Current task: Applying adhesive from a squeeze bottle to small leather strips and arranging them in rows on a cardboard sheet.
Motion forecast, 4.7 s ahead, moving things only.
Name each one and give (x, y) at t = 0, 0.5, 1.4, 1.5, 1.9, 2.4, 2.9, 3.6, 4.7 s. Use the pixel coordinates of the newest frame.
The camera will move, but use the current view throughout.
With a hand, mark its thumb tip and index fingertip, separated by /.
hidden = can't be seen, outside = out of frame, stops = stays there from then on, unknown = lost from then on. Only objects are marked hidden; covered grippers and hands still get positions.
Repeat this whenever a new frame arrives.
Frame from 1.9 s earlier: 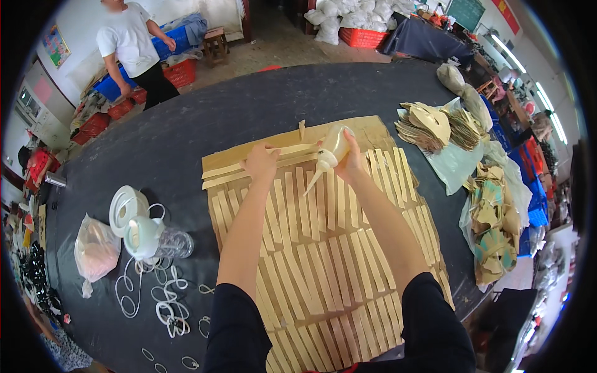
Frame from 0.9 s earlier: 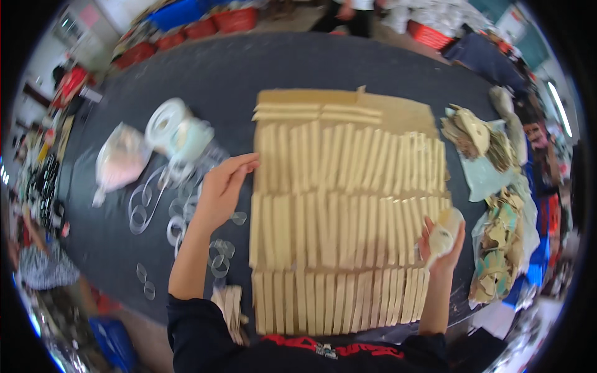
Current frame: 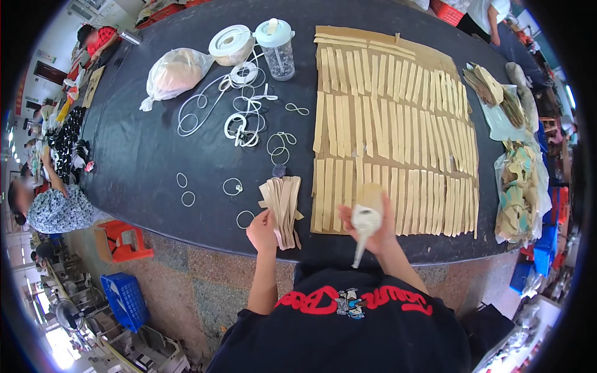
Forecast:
translucent glue squeeze bottle: (368, 211) (292, 197) (299, 203) (301, 203) (308, 209) (419, 188) (475, 182) (477, 177) (455, 157)
tan leather strip: hidden (260, 204) (254, 225) (227, 239) (227, 233) (299, 204) (348, 200) (355, 225) (419, 121)
left hand: (271, 213)/(267, 210) (264, 215)/(264, 213) (226, 233)/(230, 222) (203, 249)/(204, 239) (220, 231)/(222, 217) (288, 196)/(321, 181) (344, 194)/(357, 198) (350, 226)/(359, 216) (414, 121)/(408, 118)
right hand: (389, 194)/(351, 199) (306, 179)/(277, 190) (311, 183)/(287, 185) (312, 183)/(289, 185) (321, 185)/(297, 192) (459, 175)/(421, 156) (509, 198)/(490, 158) (509, 190)/(492, 154) (484, 142)/(446, 121)

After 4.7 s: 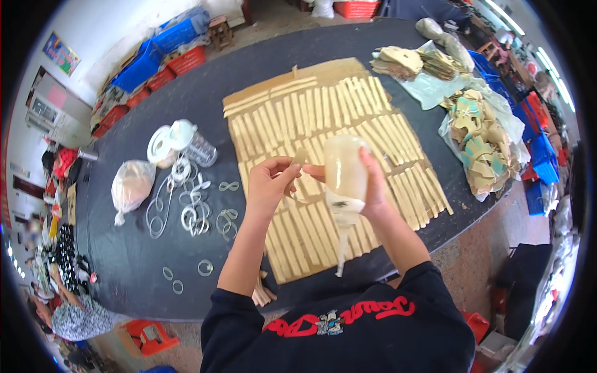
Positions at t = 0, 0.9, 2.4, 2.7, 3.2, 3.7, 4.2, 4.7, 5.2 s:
translucent glue squeeze bottle: (345, 177) (364, 75) (369, 99) (366, 99) (365, 102) (366, 102) (364, 103) (364, 104) (372, 99)
tan leather strip: (298, 164) (334, 77) (342, 84) (339, 79) stops
left hand: (296, 165)/(296, 163) (322, 81)/(322, 80) (340, 84)/(338, 85) (336, 78)/(333, 79) (341, 73)/(338, 73) (342, 79)/(340, 80) (338, 76)/(336, 75) (346, 79)/(347, 78) (338, 75)/(341, 73)
right hand: (367, 145)/(326, 148) (370, 63)/(363, 65) (378, 85)/(360, 91) (375, 86)/(358, 92) (371, 88)/(357, 92) (373, 89)/(357, 93) (370, 89)/(355, 93) (370, 90)/(356, 94) (383, 88)/(362, 90)

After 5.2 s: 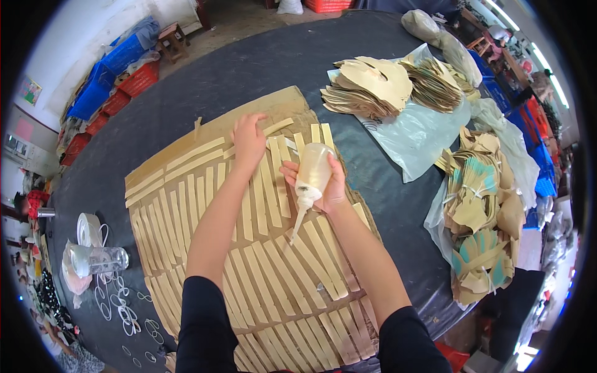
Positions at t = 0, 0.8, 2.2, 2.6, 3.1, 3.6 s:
translucent glue squeeze bottle: (312, 173) (351, 203) outside outside outside outside
tan leather strip: (263, 132) (247, 142) stops
left hand: (260, 126)/(266, 120) (255, 309)/(257, 302) outside outside outside outside
right hand: (333, 154)/(299, 152) (385, 189)/(348, 176) (173, 368)/(167, 368) outside outside outside

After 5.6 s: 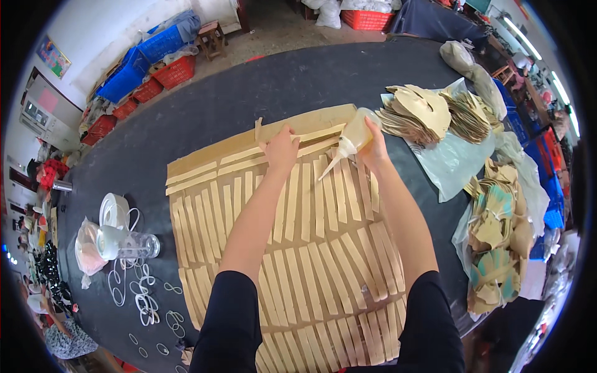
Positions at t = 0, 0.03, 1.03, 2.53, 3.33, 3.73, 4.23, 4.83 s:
translucent glue squeeze bottle: (356, 133) (356, 132) (378, 298) (206, 370) outside outside outside outside
tan leather strip: hidden hidden hidden outside outside outside outside (291, 361)
left hand: (297, 140)/(292, 136) (298, 141)/(294, 136) (160, 327)/(157, 321) outside outside outside outside (285, 347)/(298, 338)
right hand: (369, 119)/(359, 118) (369, 117)/(359, 117) (392, 287)/(361, 279) (208, 359)/(194, 360) outside outside outside (356, 370)/(320, 344)

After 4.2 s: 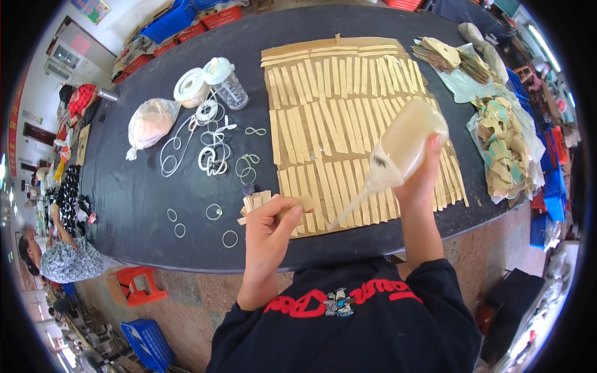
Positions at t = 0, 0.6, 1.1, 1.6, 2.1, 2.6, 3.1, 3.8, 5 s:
translucent glue squeeze bottle: (407, 145) (417, 144) (412, 70) (393, 44) (433, 49) (414, 136) (339, 198) (287, 218) (313, 153)
tan leather strip: (300, 204) (390, 126) (382, 59) (369, 46) (374, 42) stops
left hand: (298, 207)/(305, 202) (383, 127)/(387, 129) (360, 62)/(359, 62) (358, 49)/(358, 49) (358, 47)/(359, 44) (242, 180)/(238, 176) (256, 230)/(250, 230) (257, 229)/(256, 227) (244, 210)/(256, 203)
right hand: (441, 133)/(408, 115) (436, 129)/(406, 122) (425, 60)/(408, 59) (399, 34)/(392, 38) (444, 42)/(427, 40) (422, 123)/(399, 123) (350, 178)/(322, 194) (295, 198)/(274, 215) (330, 135)/(310, 132)

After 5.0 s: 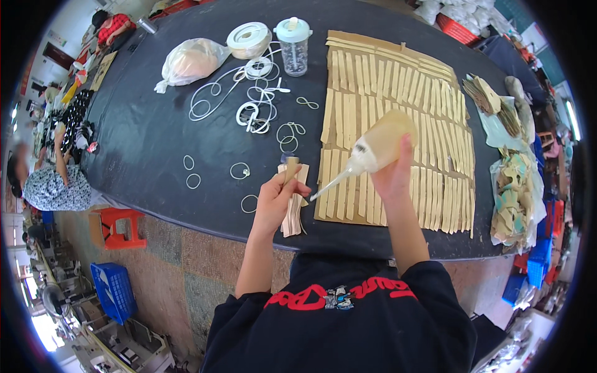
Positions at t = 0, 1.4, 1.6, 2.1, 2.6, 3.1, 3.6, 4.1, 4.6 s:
translucent glue squeeze bottle: (383, 143) (432, 131) (435, 119) (417, 143) (429, 95) (424, 58) (436, 61) (467, 117) (430, 184)
tan leather strip: (291, 172) (343, 169) (351, 167) (374, 122) (395, 76) (400, 45) (403, 50) stops
left hand: (292, 177)/(304, 173) (340, 165)/(346, 173) (345, 163)/(351, 173) (362, 114)/(368, 126) (369, 83)/(366, 78) (382, 43)/(382, 43) (381, 52)/(384, 52) (374, 48)/(376, 44) (270, 184)/(265, 180)
right hand: (409, 133)/(384, 123) (459, 124)/(438, 107) (461, 116)/(439, 101) (440, 122)/(402, 114) (449, 87)/(425, 80) (434, 51)/(424, 51) (448, 55)/(434, 56) (480, 113)/(462, 101) (424, 179)/(414, 172)

